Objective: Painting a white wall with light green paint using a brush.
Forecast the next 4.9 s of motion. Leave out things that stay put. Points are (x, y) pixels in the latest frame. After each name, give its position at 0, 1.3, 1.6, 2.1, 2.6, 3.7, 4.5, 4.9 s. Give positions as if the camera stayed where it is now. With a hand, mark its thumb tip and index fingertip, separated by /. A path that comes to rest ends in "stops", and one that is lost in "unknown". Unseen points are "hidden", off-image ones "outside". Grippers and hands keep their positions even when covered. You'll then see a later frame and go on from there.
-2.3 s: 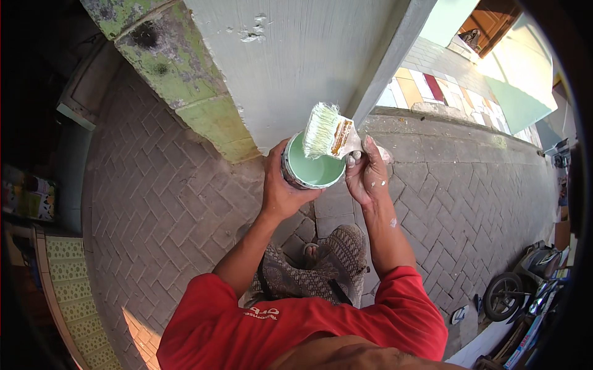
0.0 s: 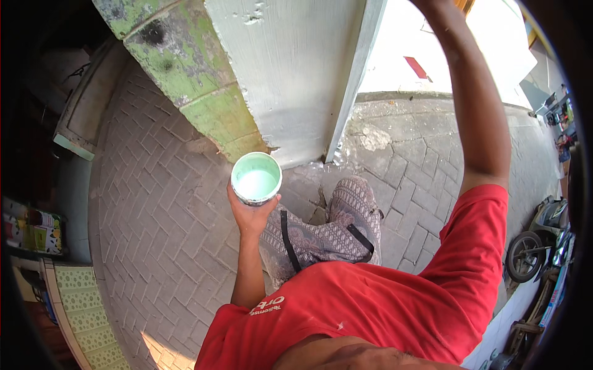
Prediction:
small can of light green paint: (256, 179) (256, 180) (270, 176) (262, 178) (273, 178) (263, 179) (258, 184) (267, 185)
paintbrush with red-tipped handle: hidden (354, 32) (346, 29) (329, 25) (290, 15) outside outside outside
left hand: (277, 195)/(238, 173) (278, 199)/(238, 173) (289, 196)/(250, 167) (282, 198)/(242, 171) (291, 198)/(250, 170) (282, 199)/(240, 174) (277, 203)/(236, 178) (286, 204)/(245, 178)
right hand: outside (359, 39)/(356, 33) unknown

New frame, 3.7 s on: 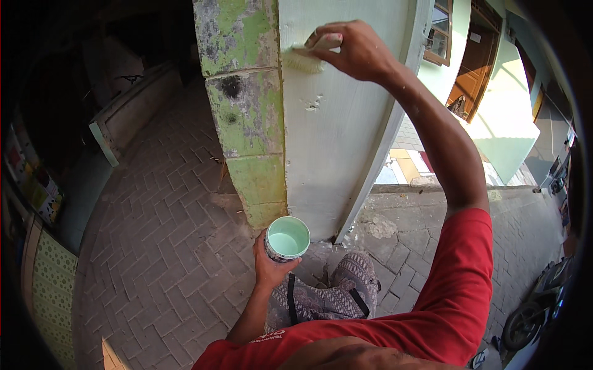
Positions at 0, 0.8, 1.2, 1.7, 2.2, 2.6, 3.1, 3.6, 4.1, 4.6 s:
small can of light green paint: (286, 239) (281, 242) (288, 244) (291, 238) (284, 242) (297, 240) (282, 248) (286, 248) (279, 249) (294, 245)
paintbrush with red-tipped handle: (313, 50) (344, 39) (360, 63) (362, 132) (360, 182) (348, 180) (333, 177) (322, 155) (331, 106) (321, 243)
left hand: (298, 260)/(268, 230) (293, 262)/(263, 232) (300, 264)/(270, 235) (303, 259)/(274, 228) (296, 263)/(266, 232) (308, 261)/(280, 230) (295, 267)/(264, 239) (298, 268)/(267, 238) (292, 268)/(260, 240) (304, 265)/(274, 231)
right hand: (312, 49)/(309, 40) (348, 43)/(344, 38) (367, 85)/(358, 75) outside (365, 195)/(362, 190) (412, 16)/(407, 11) (340, 187)/(336, 182) (324, 179)/(321, 168) (336, 113)/(334, 105) (323, 248)/(334, 238)

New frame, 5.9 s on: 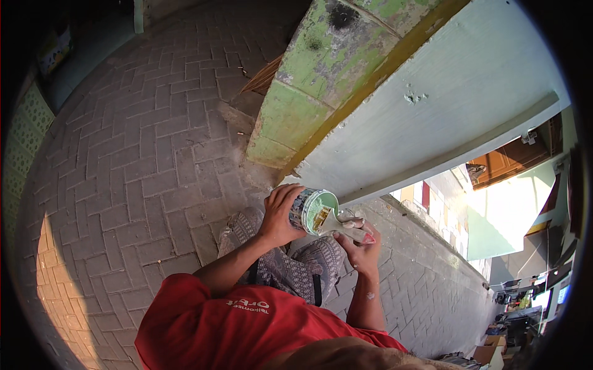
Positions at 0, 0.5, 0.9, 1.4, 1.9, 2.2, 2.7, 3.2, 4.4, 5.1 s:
small can of light green paint: (313, 211) (311, 205) (312, 200) (317, 203) (312, 206) (320, 203) (315, 199) (301, 199) hidden (308, 200)
paintbrush with red-tipped handle: (335, 224) (338, 217) (340, 217) (349, 222) (345, 219) (353, 211) (386, 198) (476, 160) (405, 169) (437, 157)
left hand: (303, 229)/(303, 187) (302, 224)/(299, 181) (301, 221)/(299, 175) (312, 227)/(311, 180) (308, 229)/(306, 182) (313, 226)/(311, 179) (309, 224)/(306, 180) (301, 226)/(291, 181) unknown
right hand: (335, 234)/(343, 225) (347, 220)/(350, 218) (339, 228)/(346, 223) (369, 229)/(362, 228) (354, 230)/(355, 226) (370, 221)/(359, 221) (400, 209)/(396, 208) (466, 166)/(475, 170) (402, 182)/(407, 174) (545, 102)/(548, 103)

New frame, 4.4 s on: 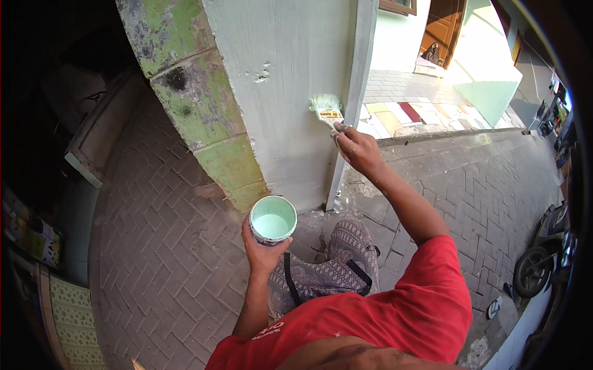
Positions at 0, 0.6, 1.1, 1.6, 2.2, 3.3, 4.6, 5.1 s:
small can of light green paint: hidden (283, 214) (268, 208) (265, 112) hidden outside (87, 27) (90, 25)
paintbrush with red-tipped handle: (332, 121) (336, 87) (339, 54) outside hidden outside hidden hidden
right hand: (340, 132)/(335, 123) outside (349, 61)/(347, 53) unknown

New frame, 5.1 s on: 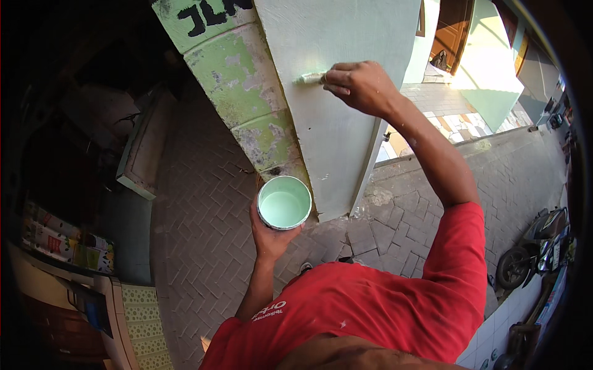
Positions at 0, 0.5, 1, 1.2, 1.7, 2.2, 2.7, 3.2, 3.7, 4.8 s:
small can of light green paint: (284, 203) (277, 205) (280, 199) (278, 197) (275, 196) (286, 196) (285, 192) (279, 196) (282, 200) (269, 203)
paintbrush with red-tipped handle: (320, 79) (315, 91) (316, 6) (248, 27) outside outside (266, 30) (416, 11) (388, 20) (327, 78)
left hand: (300, 225)/(264, 194) (295, 225)/(259, 197) (295, 218)/(263, 192) (292, 217)/(261, 191) (291, 216)/(258, 187) (298, 218)/(267, 184) (300, 215)/(270, 181) (297, 218)/(268, 189) (299, 220)/(270, 191) (290, 221)/(264, 196)
right hand: (330, 89)/(327, 82) (325, 105)/(324, 100) (312, 17)/(305, 7) (261, 34)/(252, 24) outside outside (276, 39)/(275, 32) (402, 9)/(407, 8) (390, 23)/(391, 18) (324, 89)/(325, 84)

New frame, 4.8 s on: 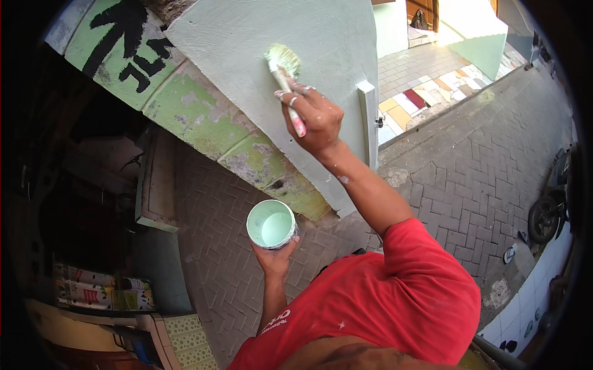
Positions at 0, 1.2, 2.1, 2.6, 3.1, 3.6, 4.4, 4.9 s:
small can of light green paint: (271, 225) (275, 226) (283, 225) (283, 240) (274, 235) (257, 233) (261, 234) (268, 230)
paintbrush with red-tipped handle: (285, 87) (399, 77) (322, 115) (345, 99) (337, 109) (358, 142) (361, 140) (363, 87)
left hand: (297, 238)/(266, 218) (301, 238)/(273, 219) (309, 236)/(281, 217) (312, 248)/(283, 231) (296, 252)/(278, 229) (279, 251)/(266, 229) (282, 250)/(265, 228) (290, 246)/(265, 225)
right hand: (287, 99)/(284, 95) (390, 84)/(393, 81) (323, 131)/(324, 126) (340, 118)/(341, 111) (346, 120)/(348, 117) (360, 139)/(364, 140) (362, 137)/(366, 140) (344, 78)/(348, 72)

